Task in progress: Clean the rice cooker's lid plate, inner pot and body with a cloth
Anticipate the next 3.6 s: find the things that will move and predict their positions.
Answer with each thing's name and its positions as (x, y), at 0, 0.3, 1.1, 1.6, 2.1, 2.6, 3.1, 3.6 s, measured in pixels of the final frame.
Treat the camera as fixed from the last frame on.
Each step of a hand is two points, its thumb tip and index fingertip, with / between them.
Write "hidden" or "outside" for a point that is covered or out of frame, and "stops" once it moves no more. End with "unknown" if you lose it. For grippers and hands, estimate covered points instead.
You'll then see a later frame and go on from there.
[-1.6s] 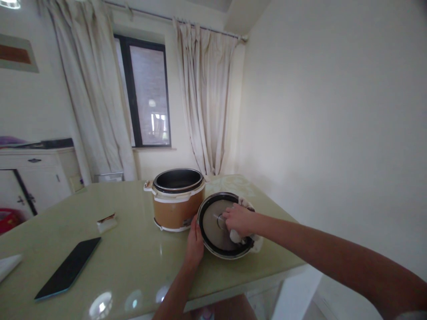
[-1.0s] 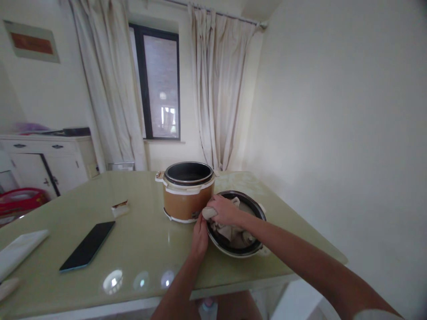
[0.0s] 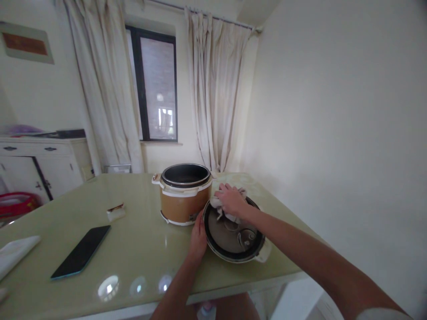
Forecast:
round white cooker lid with metal plate: (234, 229) (232, 227) (233, 227) (233, 226) (232, 226) (232, 224) (232, 224) (231, 221)
beige patterned cloth: (229, 205) (227, 234) (225, 209) (243, 233) (229, 214) (246, 221) (232, 223) (239, 213)
right hand: (221, 205)/(217, 198) (220, 240)/(213, 236) (216, 208)/(211, 201) (236, 240)/(230, 234) (215, 216)/(213, 210) (239, 222)/(235, 217) (218, 236)/(215, 228) (225, 204)/(222, 199)

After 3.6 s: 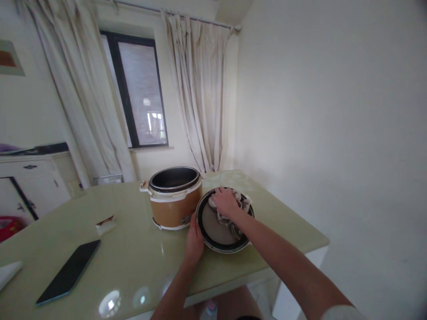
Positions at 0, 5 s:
round white cooker lid with metal plate: (225, 220) (237, 184)
copper inner pot with black lining: (175, 181) (223, 233)
left hand: (196, 222)/(197, 212) (229, 245)/(219, 248)

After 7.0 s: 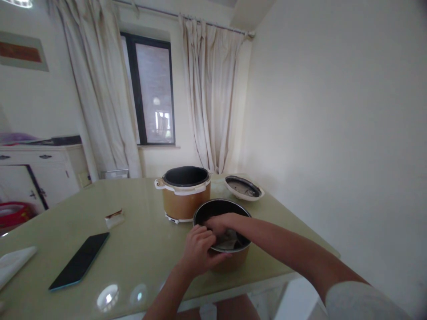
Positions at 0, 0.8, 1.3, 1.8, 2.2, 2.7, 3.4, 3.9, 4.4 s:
beige patterned cloth: (226, 239) (226, 241) (226, 235) (228, 244) (230, 235) (228, 240) (217, 234) (216, 239) (205, 213)
left hand: (231, 254)/(212, 249) (230, 251)/(212, 249) (228, 250)/(211, 250) (228, 253)/(211, 248) (225, 230)/(221, 226) (228, 247)/(238, 247) (219, 233)/(228, 220) (206, 244)/(215, 251) (200, 214)/(212, 214)
right hand: (211, 243)/(209, 240) (207, 234)/(206, 232) (231, 234)/(224, 231) (217, 247)/(215, 246) (241, 219)/(237, 203) (243, 216)/(236, 212) (239, 217)/(235, 211) stops

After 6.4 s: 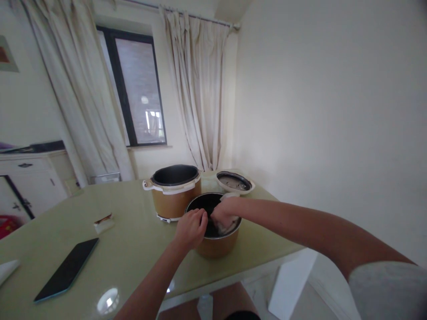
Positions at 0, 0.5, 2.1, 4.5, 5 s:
beige patterned cloth: (227, 220) (226, 225) (221, 235) hidden (221, 207)
left hand: (205, 213)/(206, 222) (203, 214)/(201, 231) (210, 225)/(207, 237) stops
right hand: (222, 225)/(216, 225) (232, 226)/(224, 230) (218, 240)/(218, 239) unknown

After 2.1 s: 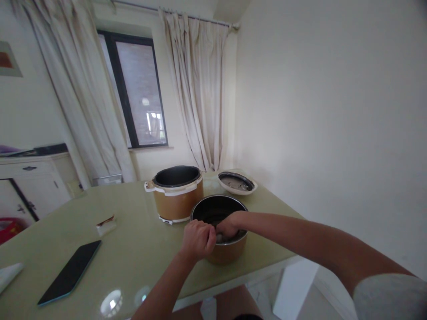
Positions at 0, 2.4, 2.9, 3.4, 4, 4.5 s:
beige patterned cloth: (223, 236) hidden (223, 208) (223, 213) (224, 222) (220, 214)
left hand: (212, 226)/(209, 239) (213, 228)/(210, 240) (212, 226)/(212, 237) (212, 227)/(213, 234) (213, 224)/(213, 222) (222, 226)/(216, 203)

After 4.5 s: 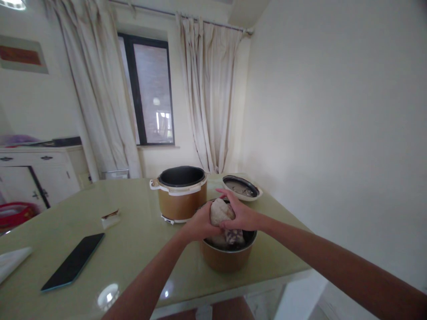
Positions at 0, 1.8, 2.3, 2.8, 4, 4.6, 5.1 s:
beige patterned cloth: (223, 220) hidden (235, 231) (226, 238) (235, 237) (236, 239) (217, 208)
left hand: (224, 232)/(220, 207) (205, 216)/(206, 204) (205, 215)/(207, 203) (209, 213)/(207, 204) (208, 217)/(212, 212) (205, 213)/(207, 203) (205, 216)/(206, 202)

